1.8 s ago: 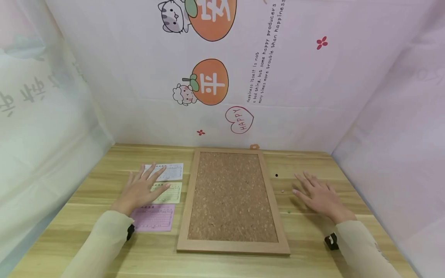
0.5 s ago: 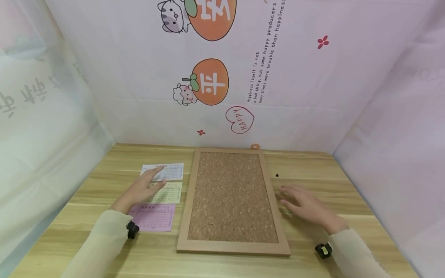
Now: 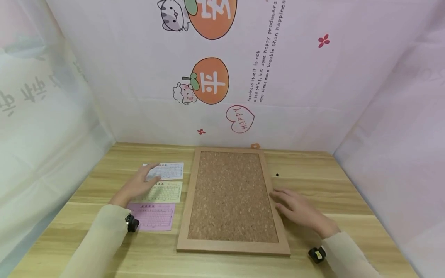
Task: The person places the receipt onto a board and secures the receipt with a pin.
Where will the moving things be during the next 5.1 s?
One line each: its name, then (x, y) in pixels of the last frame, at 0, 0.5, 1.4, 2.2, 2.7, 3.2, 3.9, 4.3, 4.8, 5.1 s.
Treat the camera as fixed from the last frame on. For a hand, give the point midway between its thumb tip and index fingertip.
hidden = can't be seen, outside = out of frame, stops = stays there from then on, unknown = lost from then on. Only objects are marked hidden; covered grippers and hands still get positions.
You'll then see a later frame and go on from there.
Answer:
left hand: (164, 171) (160, 165) (151, 167) (152, 170) (151, 170) (151, 171) (151, 169) (148, 166) (145, 165) (145, 163)

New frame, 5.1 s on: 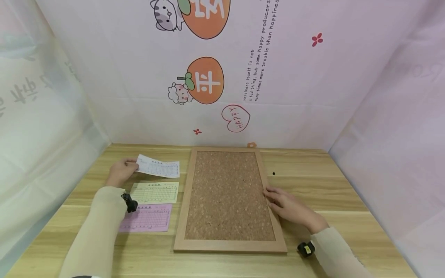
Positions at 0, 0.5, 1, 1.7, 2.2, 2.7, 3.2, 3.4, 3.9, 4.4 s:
white paper receipt: (158, 168) (158, 163) (160, 160) (176, 159) (186, 159) (197, 160) (207, 160) (210, 160) (216, 160) (221, 161)
left hand: (141, 163) (141, 159) (143, 157) (159, 156) (169, 157) (181, 156) (191, 157) (194, 156) (200, 156) (205, 157)
right hand: (270, 197) (271, 196) (271, 196) (271, 196) (269, 194) (266, 189) (253, 173) (248, 168) (242, 162) (243, 162)

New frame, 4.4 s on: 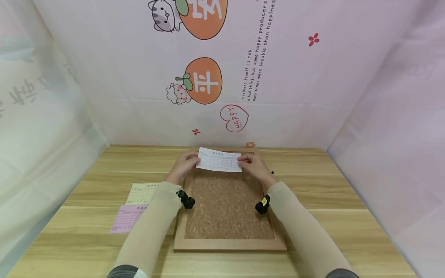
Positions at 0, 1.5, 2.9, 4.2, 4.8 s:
white paper receipt: (220, 161) (226, 170) stops
left hand: (204, 157) (211, 168) stops
right hand: (242, 161) (248, 169) (249, 169) (249, 168) (262, 163)

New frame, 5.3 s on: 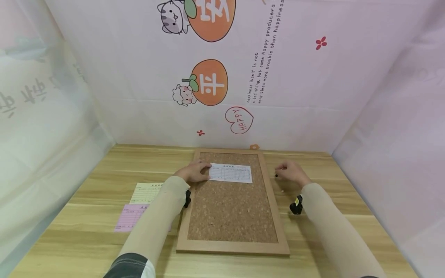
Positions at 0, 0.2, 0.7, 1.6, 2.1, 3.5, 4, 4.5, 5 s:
black push pin: (276, 175) (276, 175) (276, 176) (277, 174) (275, 172) (248, 163) (238, 163) (232, 163) (228, 164)
right hand: (280, 170) (281, 172) (280, 174) (280, 173) (279, 171) (252, 163) (242, 162) (236, 162) (234, 164)

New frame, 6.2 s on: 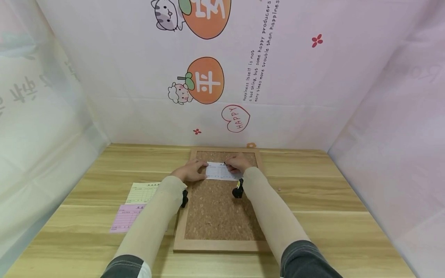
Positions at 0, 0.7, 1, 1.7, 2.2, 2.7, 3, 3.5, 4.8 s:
right hand: (230, 163) (230, 164) (231, 164) (231, 165) (231, 166) (230, 164) (230, 163) (230, 162) (243, 167)

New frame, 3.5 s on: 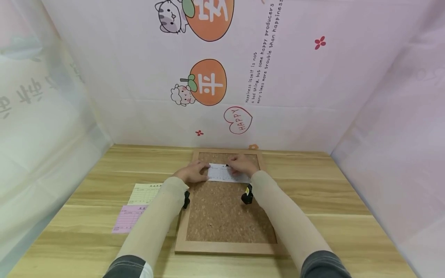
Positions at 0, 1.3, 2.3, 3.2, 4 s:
left hand: (214, 172) (212, 170) (206, 171) (183, 172) (150, 181)
right hand: (232, 164) (245, 169) (269, 186) (271, 191) unknown

